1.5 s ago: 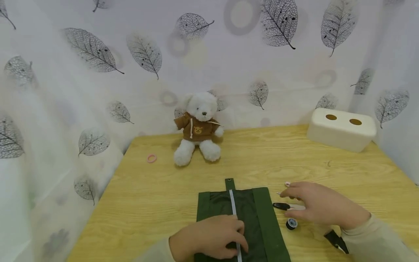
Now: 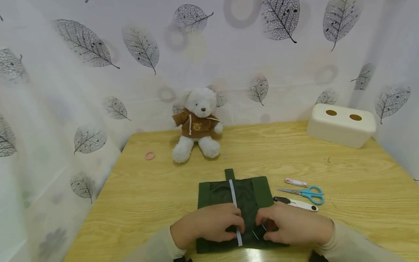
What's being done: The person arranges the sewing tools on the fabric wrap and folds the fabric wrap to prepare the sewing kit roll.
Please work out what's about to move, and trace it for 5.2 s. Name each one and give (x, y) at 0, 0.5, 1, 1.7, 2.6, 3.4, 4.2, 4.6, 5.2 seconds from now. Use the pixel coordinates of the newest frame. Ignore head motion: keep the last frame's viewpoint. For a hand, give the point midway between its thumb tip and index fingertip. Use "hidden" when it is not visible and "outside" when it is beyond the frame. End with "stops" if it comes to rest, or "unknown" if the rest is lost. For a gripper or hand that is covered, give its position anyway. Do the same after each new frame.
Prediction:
black thread spool: (260, 231) (249, 234) (246, 233) stops
left hand: (240, 237) (239, 235) (239, 234) (239, 235) (237, 235) (238, 238) (241, 228) stops
right hand: (259, 234) (249, 236) (246, 236) (246, 238) (241, 239) (240, 241) (277, 206) (293, 203) (300, 209)

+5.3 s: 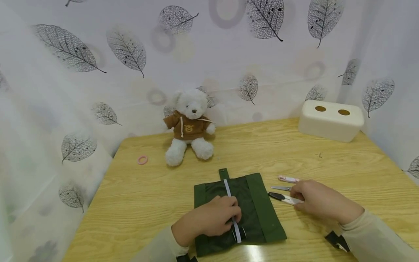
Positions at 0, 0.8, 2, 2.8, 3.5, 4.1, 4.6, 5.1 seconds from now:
white thread snips with black cap: (290, 200) (287, 196) (254, 215) (241, 216) stops
left hand: (235, 225) (236, 225) (235, 221) (235, 221) (235, 221) (234, 211) stops
right hand: (293, 206) (290, 202) (261, 217) (247, 222) (243, 220) (261, 202) (289, 193) (302, 196)

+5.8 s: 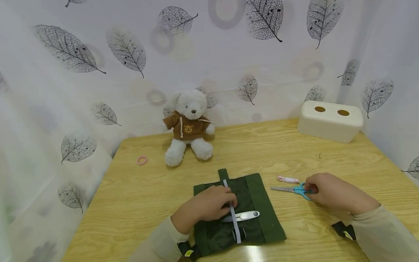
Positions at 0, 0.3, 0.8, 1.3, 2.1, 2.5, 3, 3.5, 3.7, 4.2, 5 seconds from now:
blue-handled scissors: (297, 190) (297, 190) (295, 192) (279, 193) (255, 201) (248, 203) (240, 204) (235, 205) stops
left hand: (233, 210) (233, 210) (232, 209) (232, 207) (232, 208) (232, 207) (233, 207) (232, 202) (227, 198) (225, 194) (227, 192)
right hand: (306, 198) (305, 194) (302, 193) (287, 196) (267, 202) (260, 204) (251, 206) (245, 206) (244, 205) (274, 182) (285, 180)

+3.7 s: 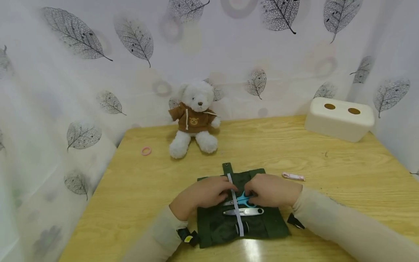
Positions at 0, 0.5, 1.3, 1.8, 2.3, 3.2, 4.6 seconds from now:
folded pink-white measuring tape: (293, 177) (293, 177) (294, 176) (291, 176) (269, 176) (239, 180) (239, 186)
left hand: (232, 192) (230, 189) (232, 186) (232, 185) (231, 183) (233, 182) (232, 190)
right hand: (249, 200) (280, 178) (291, 178) (287, 179) (267, 181) (236, 185) (245, 188)

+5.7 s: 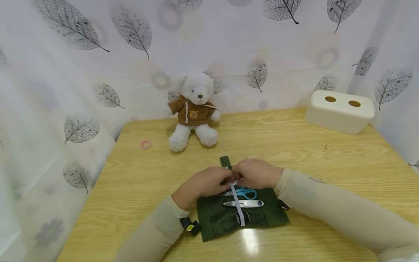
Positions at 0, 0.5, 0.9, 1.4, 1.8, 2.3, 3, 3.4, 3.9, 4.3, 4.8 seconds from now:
green fabric wrap: (241, 200) (241, 200) (241, 199) (244, 196) (241, 195) (241, 192) (240, 184) (240, 184) (241, 183) (240, 177) (240, 167)
left hand: (232, 186) (230, 187) (232, 185) (236, 192) (242, 218) (239, 214) (233, 188) (235, 199) (234, 195) (234, 181) (233, 162)
right hand: (237, 184) (242, 184) (239, 184) (250, 183) (263, 218) (264, 219) (258, 188) (258, 188) (255, 195) (251, 176) (250, 161)

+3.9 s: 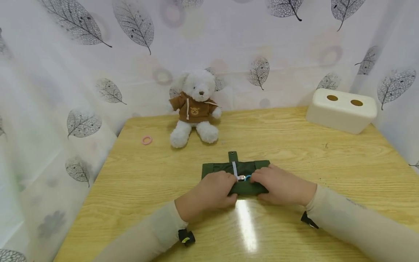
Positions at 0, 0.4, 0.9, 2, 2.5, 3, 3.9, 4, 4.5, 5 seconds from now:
green fabric wrap: (240, 180) (240, 175) (240, 165) (239, 173) stops
left hand: (234, 192) (234, 178) (233, 159) (236, 166) (234, 166) stops
right hand: (255, 193) (251, 173) (250, 158) (237, 160) (236, 163) (236, 166) stops

